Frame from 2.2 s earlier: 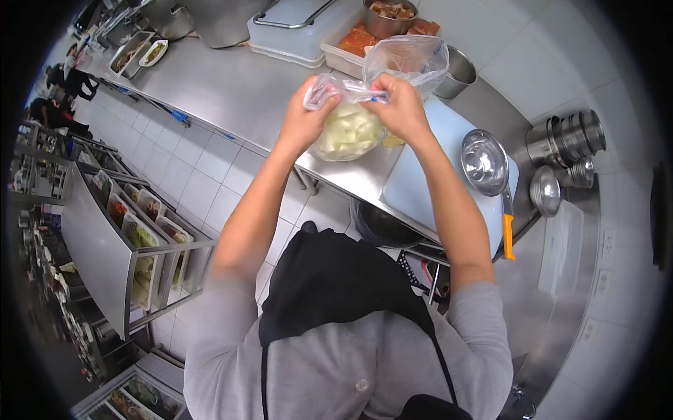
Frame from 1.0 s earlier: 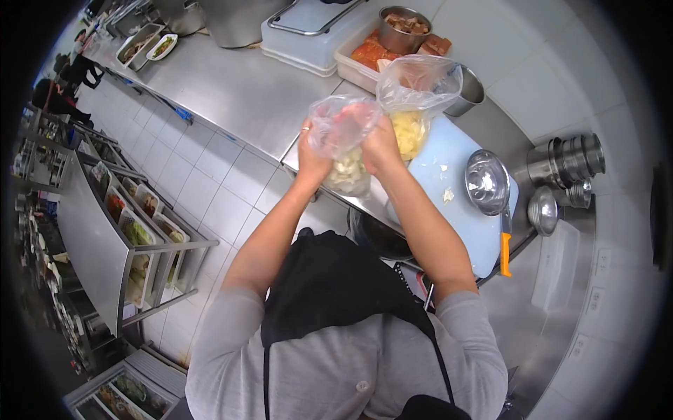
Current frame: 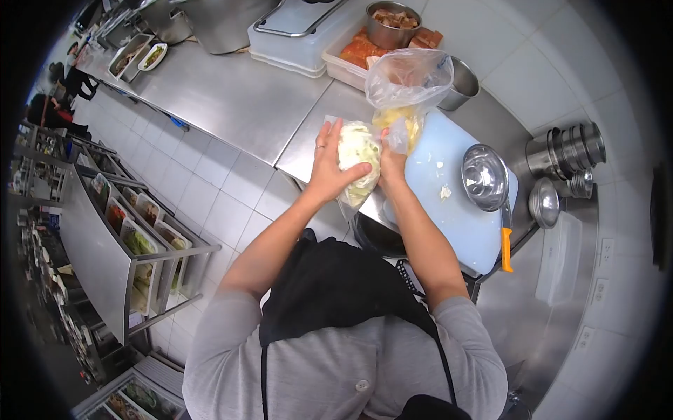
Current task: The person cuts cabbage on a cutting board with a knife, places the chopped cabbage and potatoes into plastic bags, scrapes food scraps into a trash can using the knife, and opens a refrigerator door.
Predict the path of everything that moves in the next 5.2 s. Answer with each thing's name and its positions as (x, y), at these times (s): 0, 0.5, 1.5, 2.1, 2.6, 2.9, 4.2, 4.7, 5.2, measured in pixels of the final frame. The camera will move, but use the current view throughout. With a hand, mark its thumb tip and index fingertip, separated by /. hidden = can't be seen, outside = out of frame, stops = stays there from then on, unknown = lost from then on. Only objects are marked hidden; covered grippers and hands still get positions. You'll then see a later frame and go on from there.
clear plastic bag of chopped cabbage: (359, 160) (358, 172) (419, 199) (433, 209) (370, 141) (399, 150) (371, 152) (378, 142) (378, 142)
clear plastic bag of potato chunks: (404, 113) (404, 113) (404, 111) (336, 136) (308, 130) (330, 133) (303, 114) (309, 108) (312, 127)
left hand: (368, 169)/(339, 123) (366, 159)/(358, 136) (368, 74)/(373, 68) (328, 104)/(334, 113) (331, 127)/(345, 126) (297, 96)/(306, 99) (368, 118)/(377, 113) (331, 106)/(289, 91) (315, 106)/(312, 103)
right hand: (383, 132)/(384, 128) (362, 144)/(366, 129) (461, 166)/(447, 170) (467, 156)/(436, 162) (411, 124)/(400, 126) (469, 125)/(452, 131) (418, 124)/(419, 108) (466, 106)/(470, 97) (306, 116)/(312, 100)

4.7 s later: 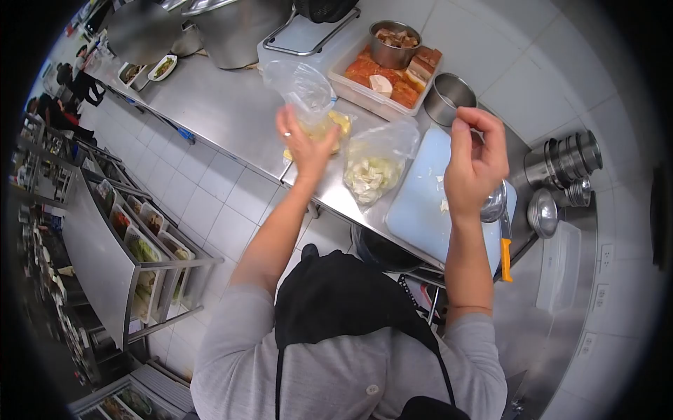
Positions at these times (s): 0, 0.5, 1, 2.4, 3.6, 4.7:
clear plastic bag of potato chunks: (316, 124) (318, 143) (390, 203) (408, 213) (428, 208) (423, 208)
left hand: (336, 123)/(297, 107) (321, 122)/(319, 119) (373, 244)/(374, 192) (438, 209)/(437, 201) (424, 188)/(430, 184) (436, 201)/(433, 203)
right hand: (460, 121)/(463, 112) (312, 132)/(318, 116) (348, 198)/(364, 172) (470, 213)/(469, 222) (450, 179)/(435, 182) (443, 193)/(446, 192)

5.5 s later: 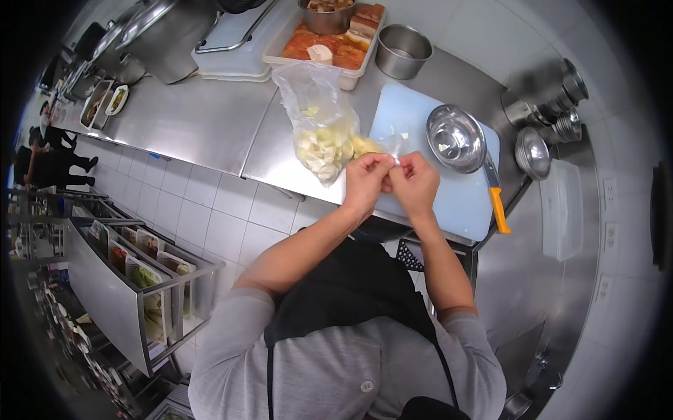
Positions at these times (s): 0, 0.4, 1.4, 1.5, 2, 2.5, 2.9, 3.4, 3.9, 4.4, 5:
clear plastic bag of chopped cabbage: (321, 134) (321, 134) (321, 142) (318, 116) (303, 170) (303, 171) (304, 167) (306, 159) (305, 155) (297, 148) (319, 142)
clear plastic bag of potato chunks: (376, 155) (397, 177) (403, 182) (356, 180) (323, 115) (306, 144) (323, 102) (330, 85) (304, 137) (297, 136) (318, 144)
left hand: (390, 158)/(392, 162) (396, 159)/(393, 157) (323, 91)/(320, 95) (322, 92)/(321, 100) (293, 94)/(308, 107) (283, 96)/(298, 105) (276, 88)/(294, 93) (267, 86)/(287, 91) (275, 78)/(291, 84) (257, 81)/(275, 81) (297, 109)/(300, 110)
right hand: (392, 164)/(399, 165) (403, 162)/(414, 146) (425, 166)/(367, 134) (369, 149)/(329, 137) (341, 124)/(337, 112) (318, 153)/(312, 126) (355, 105)/(367, 97) (360, 95)/(368, 76) (316, 124)/(317, 119) (298, 143)/(296, 119) (325, 127)/(324, 118)

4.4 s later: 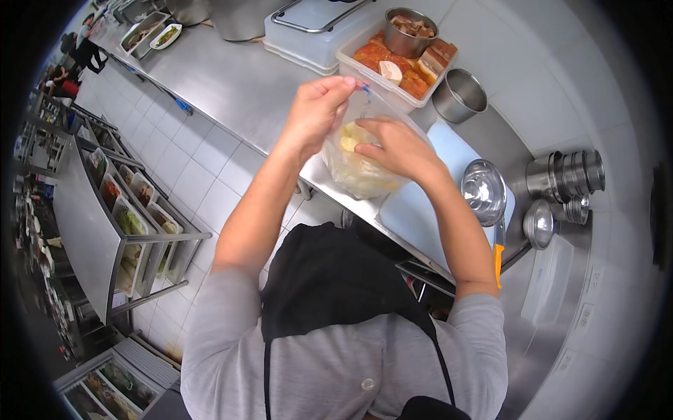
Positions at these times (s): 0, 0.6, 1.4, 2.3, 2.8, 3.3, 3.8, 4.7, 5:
clear plastic bag of chopped cabbage: (363, 157) (371, 156) (351, 155) (360, 146) (353, 147) (356, 161) (356, 156) (357, 165) (365, 168)
clear plastic bag of potato chunks: (357, 144) (370, 158) (351, 159) (363, 147) (351, 154) (355, 164) (356, 154) (358, 165) (366, 168)
left hand: (353, 80)/(366, 87) (368, 119)/(368, 121) (354, 131)/(357, 124) (357, 110)/(356, 116) (293, 107)/(293, 82) (312, 141)/(307, 143) (343, 94)/(353, 101) (368, 120)/(376, 122) (371, 127)/(377, 120)
right hand: (361, 152)/(363, 128) (384, 145)/(384, 136) (361, 143)/(364, 126) (384, 110)/(389, 118) (420, 138)/(420, 117) (407, 162)/(404, 157) (401, 107)/(395, 113) (378, 130)/(377, 124) (374, 131)/(370, 120)

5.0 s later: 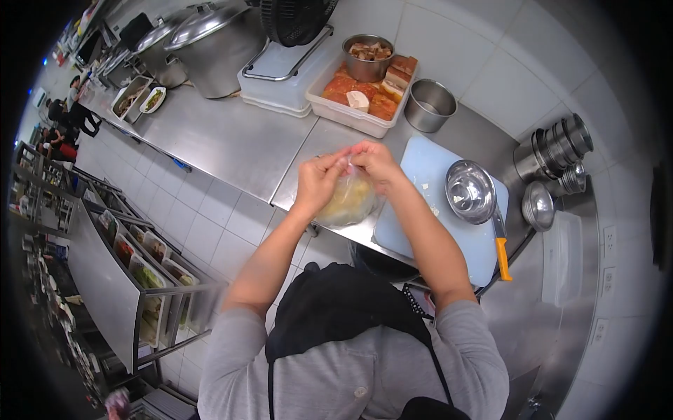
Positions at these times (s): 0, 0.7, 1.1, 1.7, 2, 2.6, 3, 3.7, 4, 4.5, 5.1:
clear plastic bag of chopped cabbage: (346, 195) (333, 200) (335, 194) (336, 182) (334, 181) (334, 189) (341, 190) (335, 186) (334, 181) (340, 180) (339, 165)
clear plastic bag of potato chunks: (347, 195) (331, 204) (334, 194) (335, 184) (333, 183) (332, 191) (339, 193) (332, 189) (329, 184) (338, 179) (338, 160)
left hand: (342, 158)/(347, 150) (338, 156)/(344, 162) (326, 156)/(325, 159) (339, 147)/(343, 145) (342, 150)/(343, 154) (337, 153)/(341, 154) (345, 160)/(339, 157) (336, 154)/(337, 152) (334, 158)/(339, 159) (330, 157)/(332, 154) (338, 174)/(327, 147)
right hand: (348, 160)/(343, 151) (347, 180)/(355, 176) (351, 204)/(360, 207) (341, 137)/(342, 152) (344, 146)/(343, 148) (347, 167)/(344, 161) (348, 165)/(351, 161) (347, 156)/(352, 149) (338, 165)/(347, 161) (353, 188)/(361, 190) (484, 211)/(480, 212)

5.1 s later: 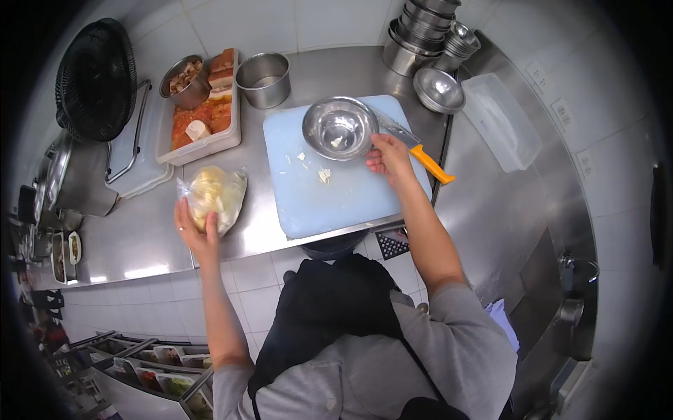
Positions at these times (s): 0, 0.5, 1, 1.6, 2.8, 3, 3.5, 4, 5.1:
shiny steel mixing bowl: (340, 128) (390, 95) (386, 107) (445, 69) (438, 87) stops
knife with orange handle: (415, 148) (415, 148) (415, 148) (415, 148) (382, 135) (349, 119) (386, 147) (398, 160) (387, 208)
left hand: (212, 212)/(186, 199) (261, 196)/(237, 177) (290, 206)/(274, 187) (277, 231)/(266, 218) (327, 254)/(320, 256) (329, 247)/(311, 255) (321, 275)/(301, 276) (320, 300)/(314, 302) (319, 359)/(314, 354)
right hand: (372, 137)/(372, 140) (419, 113)/(436, 87) (410, 121)/(417, 95) (450, 85)/(445, 85) (389, 141)/(380, 129) (355, 125)/(346, 119) (399, 154)/(387, 145) (410, 164)/(399, 155) (395, 204)/(383, 200)

